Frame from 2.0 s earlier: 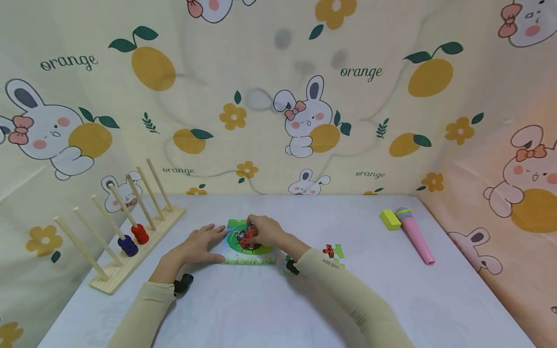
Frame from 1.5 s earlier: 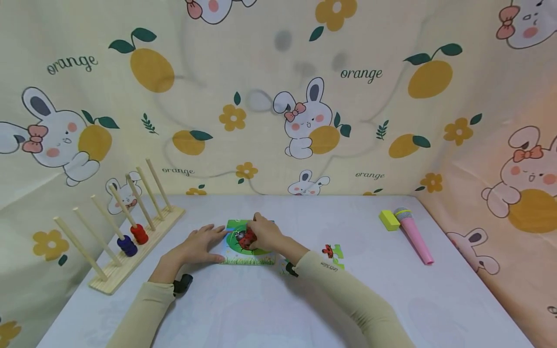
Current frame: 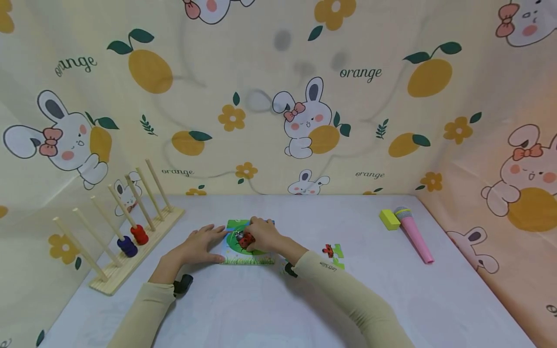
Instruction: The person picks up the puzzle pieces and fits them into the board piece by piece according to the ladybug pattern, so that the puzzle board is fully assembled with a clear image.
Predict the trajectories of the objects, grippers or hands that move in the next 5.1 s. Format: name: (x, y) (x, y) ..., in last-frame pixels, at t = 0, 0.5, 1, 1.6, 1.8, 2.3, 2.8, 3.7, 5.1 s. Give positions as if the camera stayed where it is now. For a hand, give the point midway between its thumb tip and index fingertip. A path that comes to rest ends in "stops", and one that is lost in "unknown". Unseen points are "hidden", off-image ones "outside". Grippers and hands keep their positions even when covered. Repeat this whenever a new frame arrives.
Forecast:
red and green puzzle piece: (332, 250) (332, 250) (332, 250) (332, 250) (332, 250) (332, 250) (332, 250) (332, 249) (275, 236)

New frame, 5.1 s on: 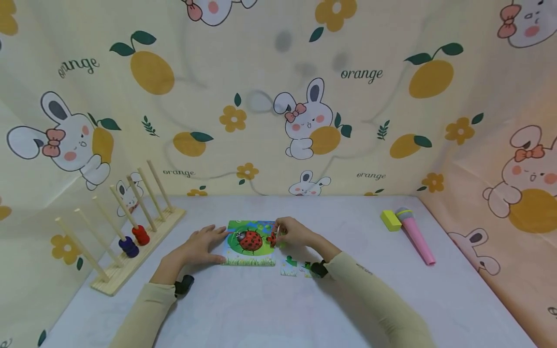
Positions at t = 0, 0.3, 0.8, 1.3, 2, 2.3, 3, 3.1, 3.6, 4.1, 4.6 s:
red and green puzzle piece: (276, 237) (265, 236) (263, 237) (263, 238) stops
right hand: (280, 237) (269, 238) (264, 240) (263, 241) (264, 242) (263, 242) (262, 252) (261, 257) (260, 261) unknown

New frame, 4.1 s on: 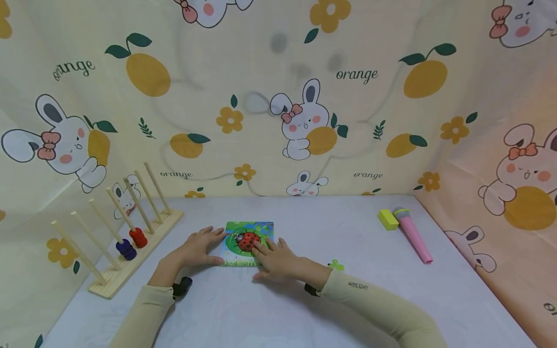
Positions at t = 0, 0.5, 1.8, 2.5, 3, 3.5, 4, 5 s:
white and dark green corner puzzle piece: hidden hidden (284, 267) (285, 267) (285, 267) (273, 260) (248, 247) (232, 252)

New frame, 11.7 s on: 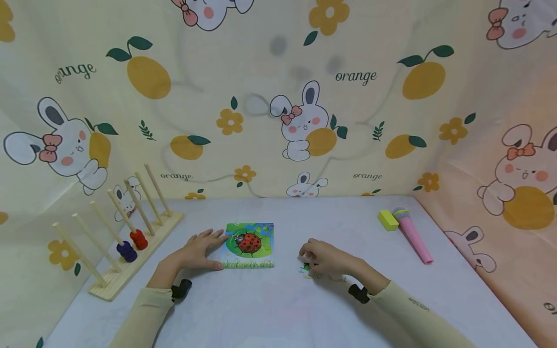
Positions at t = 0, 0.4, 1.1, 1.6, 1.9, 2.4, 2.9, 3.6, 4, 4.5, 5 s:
puzzle piece with ladybug legs: (307, 269) (309, 269) (309, 270) (309, 270) (308, 269) (274, 258) (246, 253) (246, 256) stops
right hand: (308, 265) (315, 268) (315, 270) (314, 271) (312, 266) (276, 253) (249, 249) (247, 253) stops

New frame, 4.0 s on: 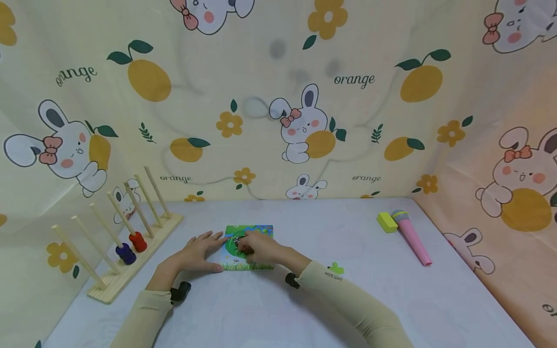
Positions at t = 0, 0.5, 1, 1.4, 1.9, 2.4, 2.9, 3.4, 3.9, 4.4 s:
right hand: (247, 258) (247, 258) (247, 259) (247, 257) (245, 274) unknown

